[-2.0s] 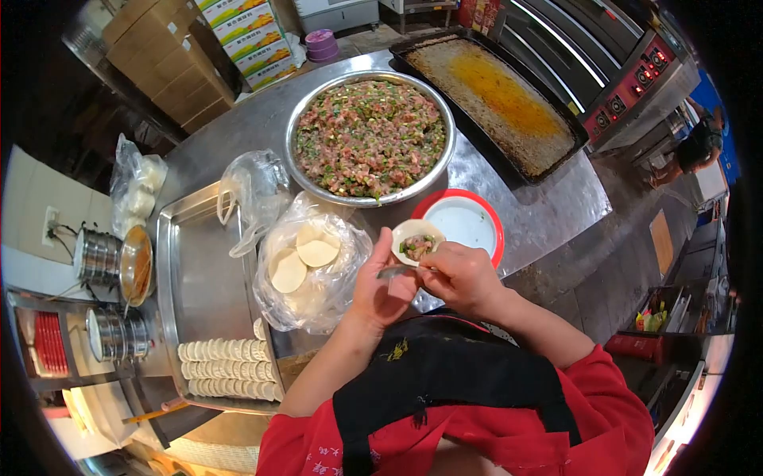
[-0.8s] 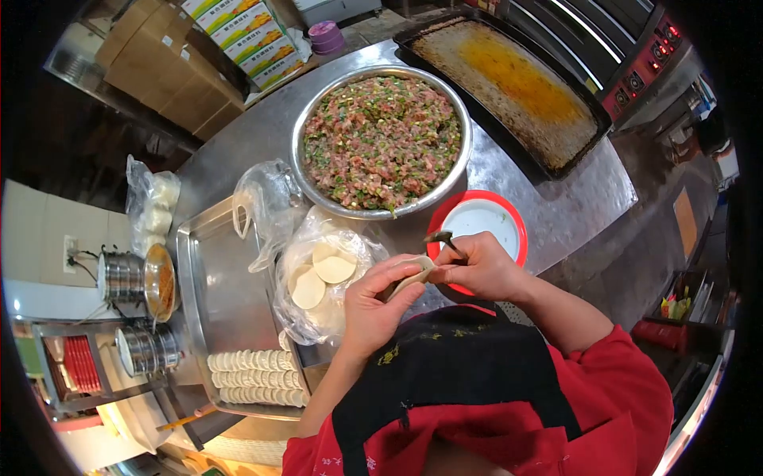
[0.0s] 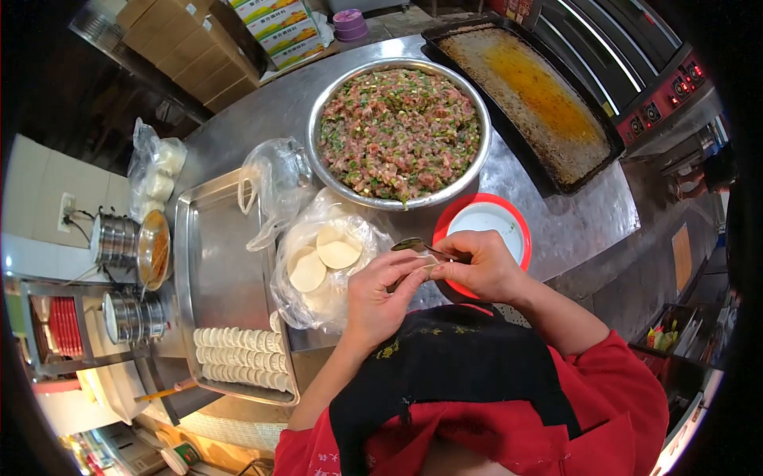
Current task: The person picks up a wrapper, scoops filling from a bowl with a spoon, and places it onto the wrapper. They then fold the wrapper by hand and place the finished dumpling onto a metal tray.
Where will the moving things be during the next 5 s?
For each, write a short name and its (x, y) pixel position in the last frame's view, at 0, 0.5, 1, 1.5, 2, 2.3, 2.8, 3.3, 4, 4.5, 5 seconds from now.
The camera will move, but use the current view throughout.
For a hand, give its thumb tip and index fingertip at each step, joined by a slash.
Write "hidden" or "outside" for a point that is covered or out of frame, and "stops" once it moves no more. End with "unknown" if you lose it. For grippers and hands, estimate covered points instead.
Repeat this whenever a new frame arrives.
metal spoon: (429, 249) (433, 252) (432, 252) (430, 255) (430, 263) (433, 259) (433, 258) (431, 260) (423, 265) stops
round dumpling wrapper: (424, 269) (424, 265) (423, 269) (425, 271) (427, 278) (429, 278) (434, 281) (436, 284) (435, 291) (429, 294) (426, 302)
left hand: (421, 273)/(424, 260) (419, 273)/(418, 262) (422, 276)/(422, 264) (424, 279)/(423, 266) (427, 280)/(429, 271) (422, 279)/(420, 271) (420, 282)/(419, 270) (417, 284)/(416, 272) (418, 287)/(421, 274) (407, 287)/(404, 277) (415, 295)/(409, 272)
right hand: (431, 274)/(434, 262) (438, 271)/(444, 261) (436, 274)/(442, 262) (435, 276)/(441, 264) (436, 282)/(440, 268) (436, 278)/(440, 267) (437, 276)/(438, 267) (435, 280)/(439, 270) (428, 283)/(430, 270) (425, 281)/(427, 271) (425, 286)/(424, 274)

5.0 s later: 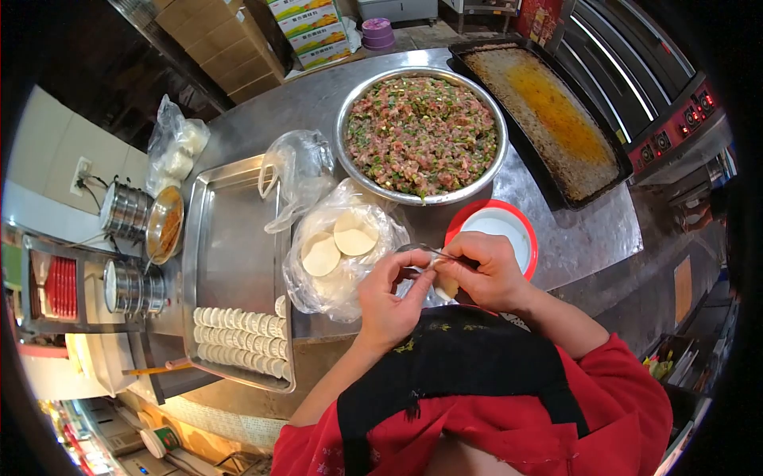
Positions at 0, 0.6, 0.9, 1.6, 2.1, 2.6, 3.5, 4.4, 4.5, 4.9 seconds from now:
metal spoon: (439, 252) (433, 238) (410, 230) (372, 285) (379, 270) (365, 261) (313, 260) (305, 229) (304, 232) (351, 241)
round dumpling wrapper: (442, 281) (434, 275) (409, 273) (365, 292) (261, 295) (270, 302) stops
round dumpling wrapper: (321, 257) (321, 257) (321, 257) (321, 257) (321, 257) (321, 257) (320, 252) (303, 259) (301, 257) (331, 277)
left hand: (430, 278)/(426, 255) (434, 275)/(432, 248) (421, 284)/(419, 251) (373, 306)/(374, 280) (262, 295)/(257, 286) (263, 304)/(268, 293) (289, 305)/(294, 297) (294, 275)/(307, 272) (285, 261)/(313, 265) (316, 260)/(339, 254)
right hand: (441, 268)/(441, 257) (434, 260)/(433, 254) (419, 261)/(422, 251) (379, 293)/(381, 285) (375, 285)/(383, 285) (360, 274)/(368, 274) (322, 270)/(323, 263) (308, 246)/(317, 251) (307, 248)/(317, 255) (359, 259)/(360, 256)

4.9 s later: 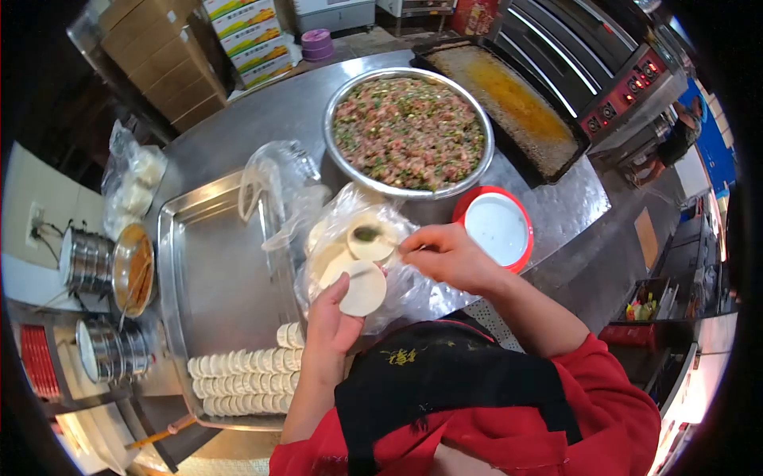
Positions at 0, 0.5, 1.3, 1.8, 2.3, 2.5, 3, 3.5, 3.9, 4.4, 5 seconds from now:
metal spoon: (391, 243) (465, 168) (461, 184) (453, 203) (452, 197) (457, 187) (454, 206) (461, 210) (480, 225) (516, 248) (521, 229)
round dumpling wrapper: (360, 288) (437, 224) (431, 215) (433, 213) (433, 213) (434, 214) (433, 215) (434, 220) (444, 226) (469, 231) (490, 247)
left hand: (344, 273)/(363, 262) (422, 209)/(436, 205) (404, 201)/(421, 192) (408, 199)/(426, 189) (406, 199)/(425, 189) (407, 198)/(424, 190) (406, 200)/(424, 191) (408, 209)/(429, 201) (421, 218)/(444, 209) (449, 217)/(470, 212) (469, 224)/(491, 224)
right hand: (406, 258)/(402, 256) (475, 180)/(468, 169) (485, 209)/(477, 192) (471, 220)/(465, 202) (478, 215)/(466, 199) (476, 204)/(470, 189) (476, 223)/(470, 208) (482, 229)/(477, 213) (500, 247)/(497, 231) (527, 260)/(528, 258) (537, 241)/(530, 235)

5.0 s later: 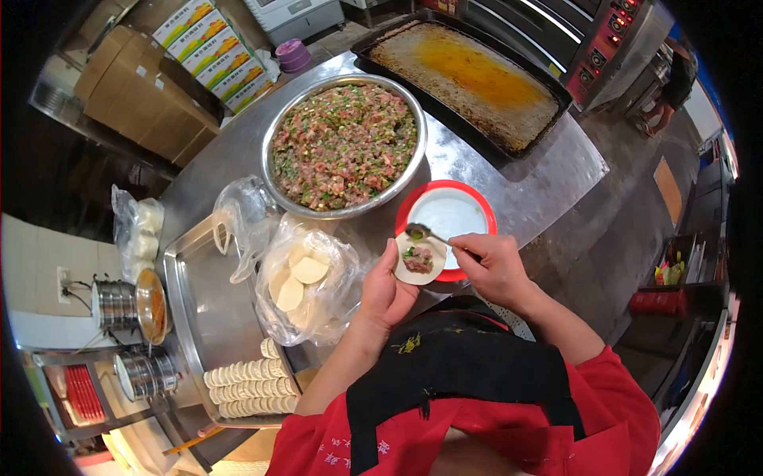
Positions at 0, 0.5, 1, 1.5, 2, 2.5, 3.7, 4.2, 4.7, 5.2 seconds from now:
metal spoon: (438, 238) (419, 249) (446, 235) (450, 236) (439, 250) (409, 258) (375, 281) (373, 245) (403, 233) (397, 239)
round dumpling wrapper: (418, 257) (404, 277) (411, 272) (419, 270) (399, 265) (391, 263) (371, 255) (371, 272) (378, 263) (388, 257)
left hand: (385, 239)/(416, 232) (357, 248)/(409, 251) (366, 244)/(417, 249) (376, 240)/(425, 247) (356, 249)/(396, 243) (353, 251)/(387, 242) (337, 253)/(360, 237) (385, 269)/(391, 253) (378, 270)/(381, 251) (386, 269)/(385, 253)
right hand: (459, 250)/(453, 243) (442, 255)/(436, 252) (468, 250)/(464, 245) (473, 244)/(469, 242) (461, 265)/(456, 260) (441, 274)/(429, 262) (387, 280)/(389, 274) (385, 260)/(389, 254) (402, 267)/(406, 261) (396, 263)/(399, 252)

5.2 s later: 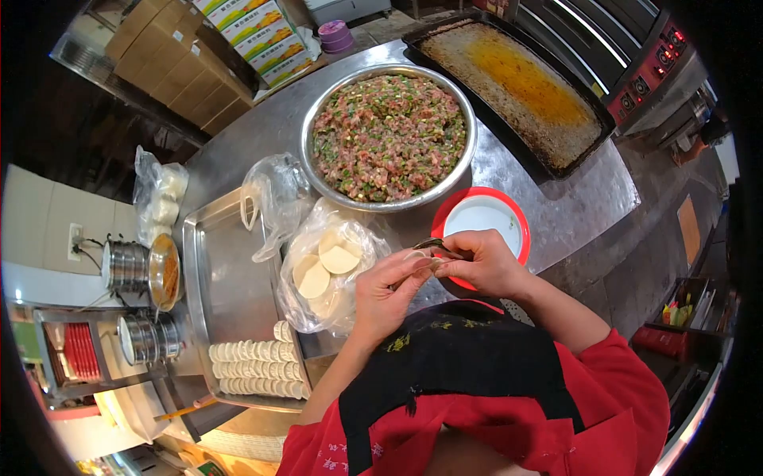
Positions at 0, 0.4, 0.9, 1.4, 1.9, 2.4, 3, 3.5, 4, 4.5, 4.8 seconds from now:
round dumpling wrapper: (429, 262) (424, 263) (424, 260) (427, 264) (427, 269) (428, 266) (431, 267) (432, 267) (432, 269) (434, 275) (435, 278)

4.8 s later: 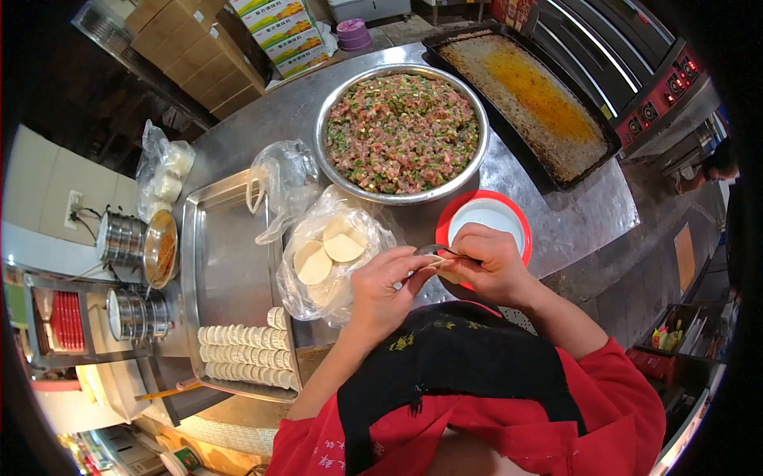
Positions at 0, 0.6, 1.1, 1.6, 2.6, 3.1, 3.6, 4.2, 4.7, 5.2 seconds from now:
metal spoon: (448, 250) (435, 250) (431, 252) (430, 255) (434, 231) (388, 277) (346, 294) (364, 265) (326, 254) (333, 242)
round dumpling wrapper: (444, 269) (441, 273) (435, 276) (437, 279) (414, 275) (385, 284) (339, 303) (250, 308) (263, 312) (262, 315)
left hand: (429, 271)/(429, 260) (423, 269)/(427, 254) (415, 263)/(420, 251) (420, 270)/(424, 259) (422, 277)/(421, 248) (414, 292)/(408, 264) (369, 299)/(352, 274) (254, 309)/(246, 299) (259, 316)/(261, 302) (250, 313)/(250, 303)
right hand: (445, 269)/(447, 256) (436, 267)/(441, 254) (431, 265)/(437, 258) (436, 267)/(442, 262) (432, 254)/(434, 247) (402, 285)/(400, 269) (358, 293)/(353, 287) (366, 280)/(371, 272) (337, 263)/(340, 255) (341, 252)/(345, 249)

